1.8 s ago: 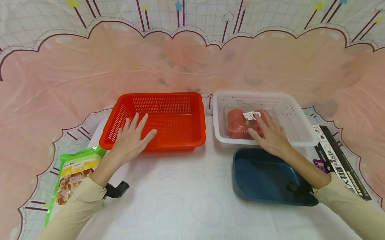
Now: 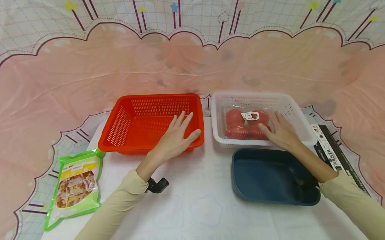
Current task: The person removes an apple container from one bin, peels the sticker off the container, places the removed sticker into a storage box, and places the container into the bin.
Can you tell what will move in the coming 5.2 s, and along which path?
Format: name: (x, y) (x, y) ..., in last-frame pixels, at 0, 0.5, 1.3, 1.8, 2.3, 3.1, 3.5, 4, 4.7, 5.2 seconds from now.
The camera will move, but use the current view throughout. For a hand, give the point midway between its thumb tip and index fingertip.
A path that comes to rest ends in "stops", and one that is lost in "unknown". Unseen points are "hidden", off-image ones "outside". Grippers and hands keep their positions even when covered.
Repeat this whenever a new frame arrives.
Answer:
white fruit label sticker: (250, 116) (250, 116) (250, 116) (250, 116) (250, 116) (252, 114) (254, 114) (253, 112) (247, 109) (243, 108)
right hand: (259, 118) (263, 115) (264, 114) (263, 115) (262, 117) (265, 115) (266, 113) (267, 111) (265, 102) (261, 99)

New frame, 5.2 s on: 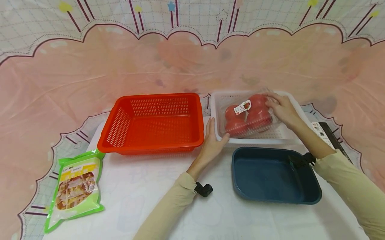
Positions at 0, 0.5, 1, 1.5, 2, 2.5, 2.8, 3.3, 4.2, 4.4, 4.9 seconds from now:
clear plastic container of red apples: (247, 115) (248, 113) (251, 111) (251, 109) (254, 110) (254, 111) (253, 111) (250, 110) (246, 110) (248, 108) (242, 108)
white fruit label sticker: (242, 107) (244, 105) (249, 103) (253, 100) (256, 101) (256, 102) (256, 102) (252, 101) (248, 100) (251, 98) (244, 99)
right hand: (260, 98) (262, 95) (269, 96) (272, 98) (276, 100) (276, 101) (275, 101) (273, 101) (270, 100) (273, 100) (267, 102)

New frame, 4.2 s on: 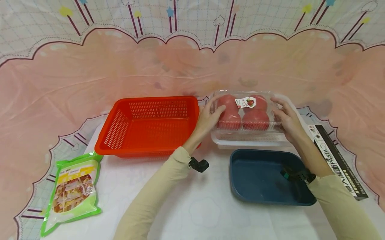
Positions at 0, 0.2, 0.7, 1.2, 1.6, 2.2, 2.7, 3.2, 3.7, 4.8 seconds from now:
clear plastic container of red apples: (243, 112) (245, 110) (240, 111) (225, 119) (215, 128) (205, 142) (199, 152) (193, 167) (188, 177) (174, 188)
white fruit label sticker: (245, 103) (248, 101) (242, 101) (228, 108) (216, 117) (207, 131) (201, 140) (195, 155) (189, 165) (175, 175)
left hand: (220, 101) (220, 99) (212, 98) (199, 106) (187, 117) (175, 133) (169, 144) (164, 159) (160, 170) (146, 181)
right hand: (267, 103) (269, 102) (264, 104) (252, 112) (241, 120) (232, 135) (227, 144) (221, 157) (215, 166) (198, 177)

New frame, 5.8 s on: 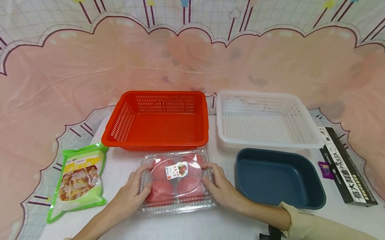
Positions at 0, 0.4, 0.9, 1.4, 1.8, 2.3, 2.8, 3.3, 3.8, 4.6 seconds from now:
left hand: (149, 174) (148, 174) (148, 174) (147, 171) (146, 164) stops
right hand: (197, 173) (197, 173) (197, 172) (194, 168) (181, 170) (162, 171) (162, 167) stops

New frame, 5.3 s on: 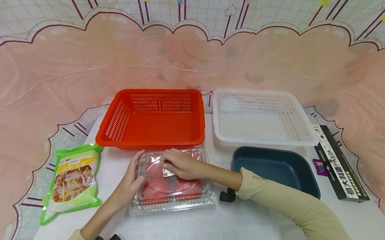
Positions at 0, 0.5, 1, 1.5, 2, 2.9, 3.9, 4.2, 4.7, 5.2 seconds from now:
white fruit label sticker: (169, 172) (170, 170) (196, 161) (246, 165) (247, 170) (244, 172) (244, 172) (245, 173) (246, 173) (242, 167)
right hand: (159, 167) (159, 164) (184, 156) (232, 160) (235, 164) (234, 167) (232, 168) (232, 167) (233, 166) (237, 160)

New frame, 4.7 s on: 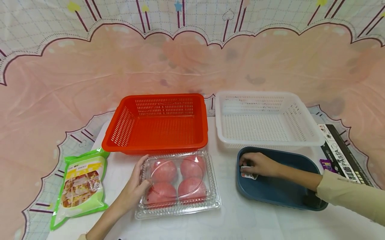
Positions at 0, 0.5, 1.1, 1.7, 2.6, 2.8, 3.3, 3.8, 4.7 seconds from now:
white fruit label sticker: (249, 174) (244, 168) stops
right hand: (237, 168) (240, 162) (231, 160) (210, 158) (201, 172) (200, 177) (199, 180) stops

